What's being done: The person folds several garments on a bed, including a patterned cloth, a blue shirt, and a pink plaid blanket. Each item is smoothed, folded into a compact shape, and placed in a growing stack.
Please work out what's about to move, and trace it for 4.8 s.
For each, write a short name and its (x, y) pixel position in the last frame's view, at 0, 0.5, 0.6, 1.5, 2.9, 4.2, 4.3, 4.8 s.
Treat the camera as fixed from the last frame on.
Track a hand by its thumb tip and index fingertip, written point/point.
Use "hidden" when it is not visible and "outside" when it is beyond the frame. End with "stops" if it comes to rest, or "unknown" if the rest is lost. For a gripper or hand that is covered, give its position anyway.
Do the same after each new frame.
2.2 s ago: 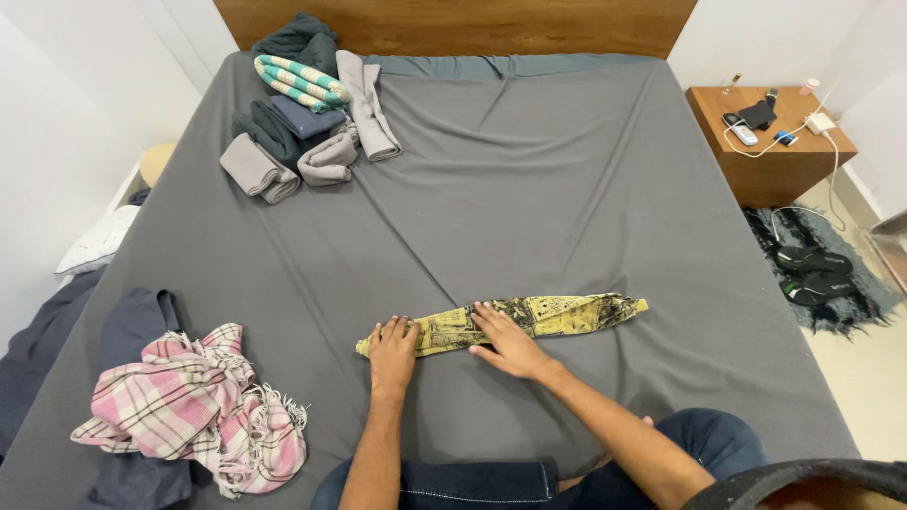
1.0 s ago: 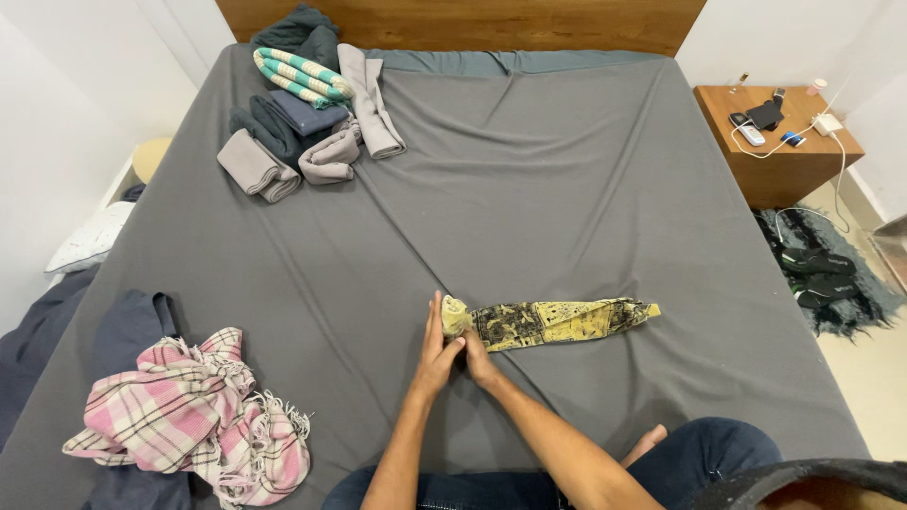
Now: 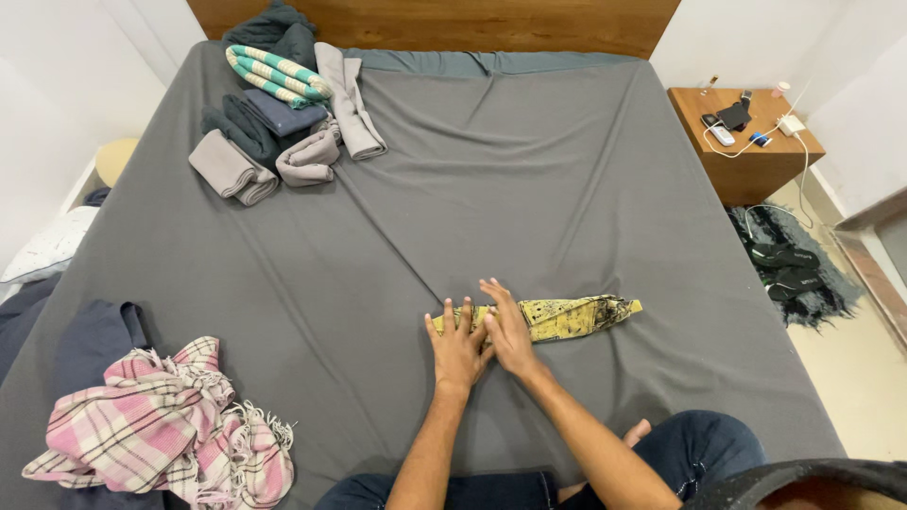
yellow and black patterned cloth: (536, 319) (536, 320) (538, 321) (558, 315) (583, 305) (576, 327) (552, 315) (500, 341)
left hand: (496, 346)/(489, 311) (463, 328)/(445, 307) (463, 326)/(442, 306) (503, 318)/(491, 304) (590, 310)/(560, 287) (550, 341)/(556, 320) (532, 328)/(540, 311) (479, 383)/(484, 365)
right hand: (494, 322)/(490, 298) (480, 321)/(475, 298) (481, 321)/(475, 300) (502, 340)/(514, 311) (591, 287)/(594, 287) (584, 338)/(578, 305) (567, 329)/(561, 300) (508, 389)/(506, 363)

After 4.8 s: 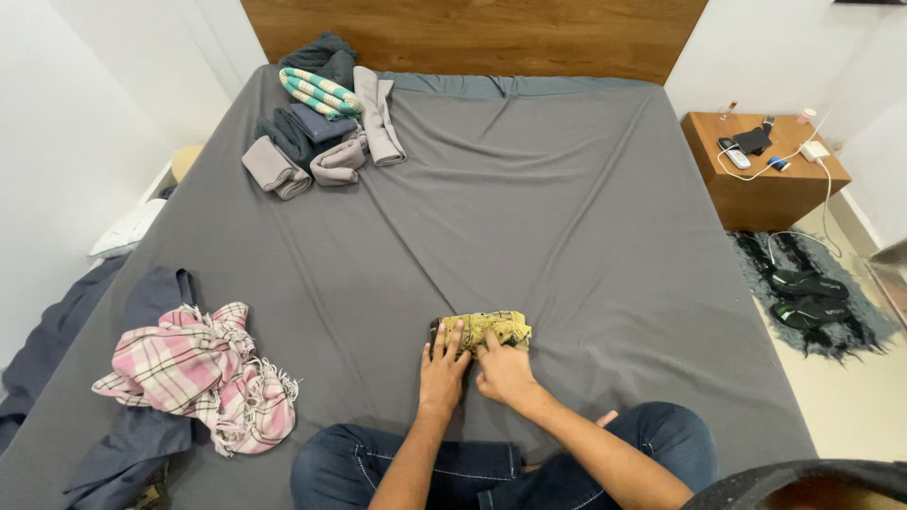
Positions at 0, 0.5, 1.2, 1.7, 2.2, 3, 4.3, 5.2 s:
left hand: (459, 368)/(466, 352) (483, 344)/(474, 337) (468, 306)/(461, 306) (487, 334)/(465, 309) (458, 321)/(463, 303) (477, 330)/(465, 315) (468, 312)/(458, 317) (474, 313)/(461, 327)
right hand: (482, 373)/(483, 350) (483, 309)/(492, 312) (486, 308)/(491, 315) (488, 307)/(491, 312) (496, 329)/(490, 306) (486, 314)/(490, 312) (481, 319)/(485, 316) (483, 317)/(488, 321)

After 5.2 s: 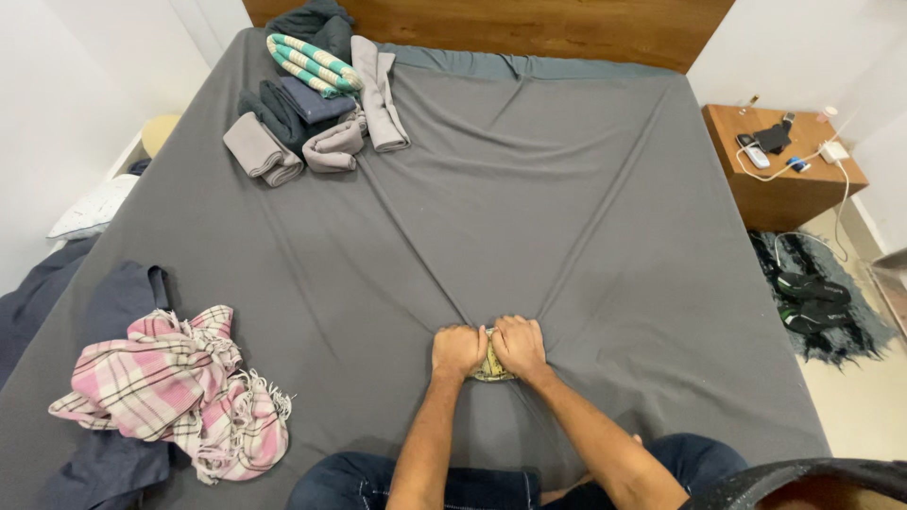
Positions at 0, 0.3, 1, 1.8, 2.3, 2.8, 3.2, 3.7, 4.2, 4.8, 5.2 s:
yellow and black patterned cloth: (489, 357) (499, 368) (497, 362) (490, 368) (490, 369) (486, 373) (491, 367) (484, 370) (479, 349) (403, 274) (262, 113)
left hand: (485, 329)/(471, 343) (496, 390)/(474, 359) (476, 380)/(486, 345) (473, 374)/(479, 359) (484, 355)/(480, 365) (485, 351)/(485, 365) (491, 347)/(478, 363) (467, 366)/(443, 362) (470, 347)/(451, 325) (325, 294)/(306, 293) (330, 288)/(310, 288)
right hand: (495, 334)/(500, 338) (505, 385)/(509, 351) (515, 386)/(510, 355) (492, 352)/(504, 367) (497, 349)/(506, 370) (495, 345)/(501, 366) (497, 345)/(506, 365) (497, 350)/(506, 373) (490, 359)/(510, 319) (422, 283)/(426, 264) (288, 125)/(291, 105)

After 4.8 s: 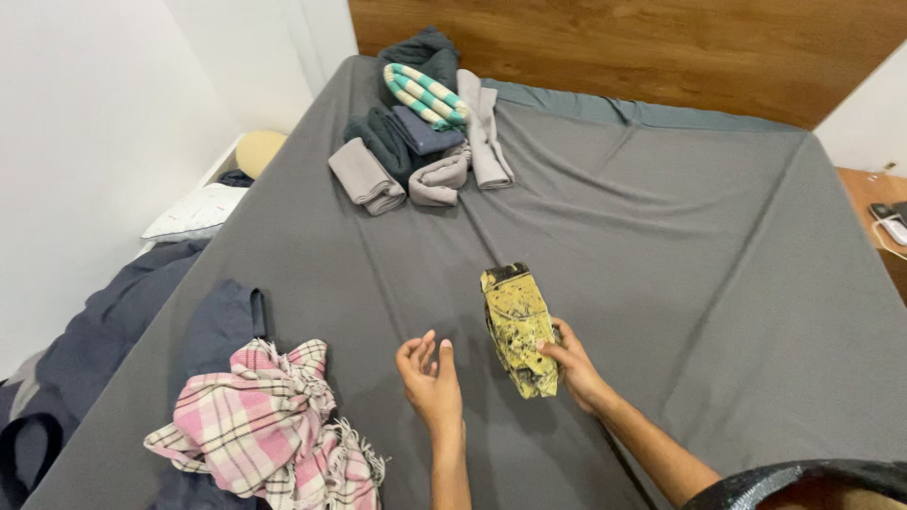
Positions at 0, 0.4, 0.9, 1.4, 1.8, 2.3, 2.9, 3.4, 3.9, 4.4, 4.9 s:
yellow and black patterned cloth: (519, 330) (399, 144) (381, 123) (402, 146) stops
pink plaid fringed scarf: (266, 428) (266, 428) (266, 428) (266, 428) (266, 428) (275, 414) (323, 508) outside stops
blue striped pillowcase: (220, 337) (220, 337) (220, 337) (220, 337) (220, 337) (220, 337) (220, 337) (222, 397) (237, 378) (414, 385) (660, 354)
left hand: (444, 344)/(423, 338) (438, 333)/(416, 329) (437, 330)/(417, 325) (446, 329)/(436, 330) (481, 386)/(465, 374) (328, 476)/(318, 461) (430, 433)/(431, 424) (267, 478)/(263, 466) (200, 471)/(196, 468) (473, 385)/(473, 354) (684, 363)/(691, 332)
right hand: (541, 345)/(540, 322) (418, 157)/(422, 137) (394, 129)/(399, 111) (600, 417)/(597, 382) (646, 474)/(636, 443) (614, 456)/(606, 427) (607, 452)/(599, 420) (612, 445)/(606, 412) (620, 445)/(614, 414) (640, 435)/(638, 404) (731, 406)/(745, 377)

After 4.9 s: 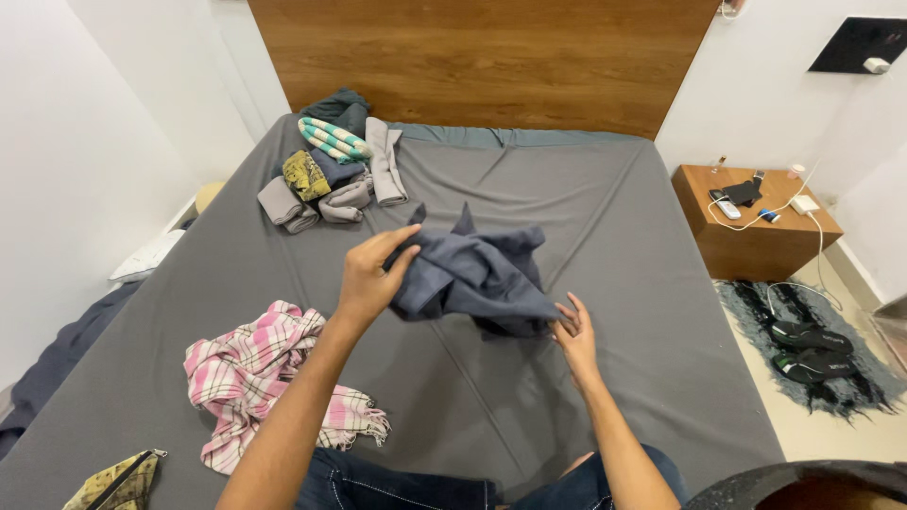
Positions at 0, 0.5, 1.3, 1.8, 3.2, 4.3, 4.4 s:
pink plaid fringed scarf: (262, 380) (262, 380) (262, 380) (244, 387) (214, 393) (182, 392) (182, 392)
blue striped pillowcase: (475, 279) (463, 362) (467, 361) (458, 364) (465, 367) (461, 366) (469, 370)
left hand: (415, 250)/(413, 229) (392, 371)/(387, 360) (468, 406)/(458, 392) (230, 503)/(198, 484) (313, 364)/(320, 349) (428, 379)/(405, 331) (478, 382)/(475, 351)
right hand: (553, 319)/(569, 298) (529, 366)/(533, 351) (510, 370)/(509, 345) (506, 372)/(510, 341) (517, 357)/(518, 332) (519, 370)/(514, 365) (538, 387)/(531, 378)

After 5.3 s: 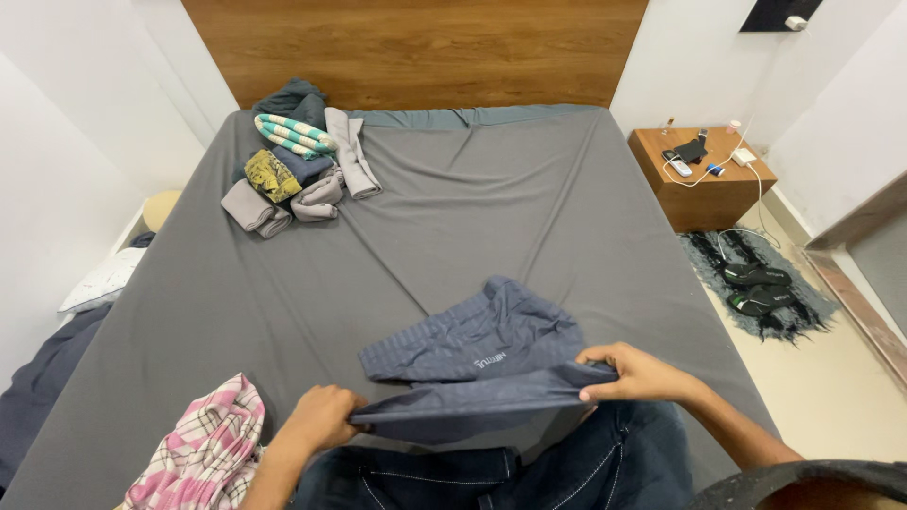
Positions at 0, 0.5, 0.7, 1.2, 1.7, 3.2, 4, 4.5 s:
blue striped pillowcase: (482, 368) (471, 370) (472, 261) (476, 170) (451, 261) (450, 254) stops
left hand: (362, 423)/(366, 412) (355, 396)/(359, 378) (351, 162)/(350, 161) (354, 202)/(351, 212) (377, 355)/(380, 352) (367, 348)/(356, 348) (366, 336)/(354, 334) (427, 359)/(413, 326)
right hand: (580, 397)/(573, 383) (561, 415)/(558, 405) (549, 190)/(546, 184) (610, 200)/(618, 200) (568, 334)/(562, 327) (561, 309)/(567, 309) (560, 311)/(573, 298) (422, 361)/(428, 323)

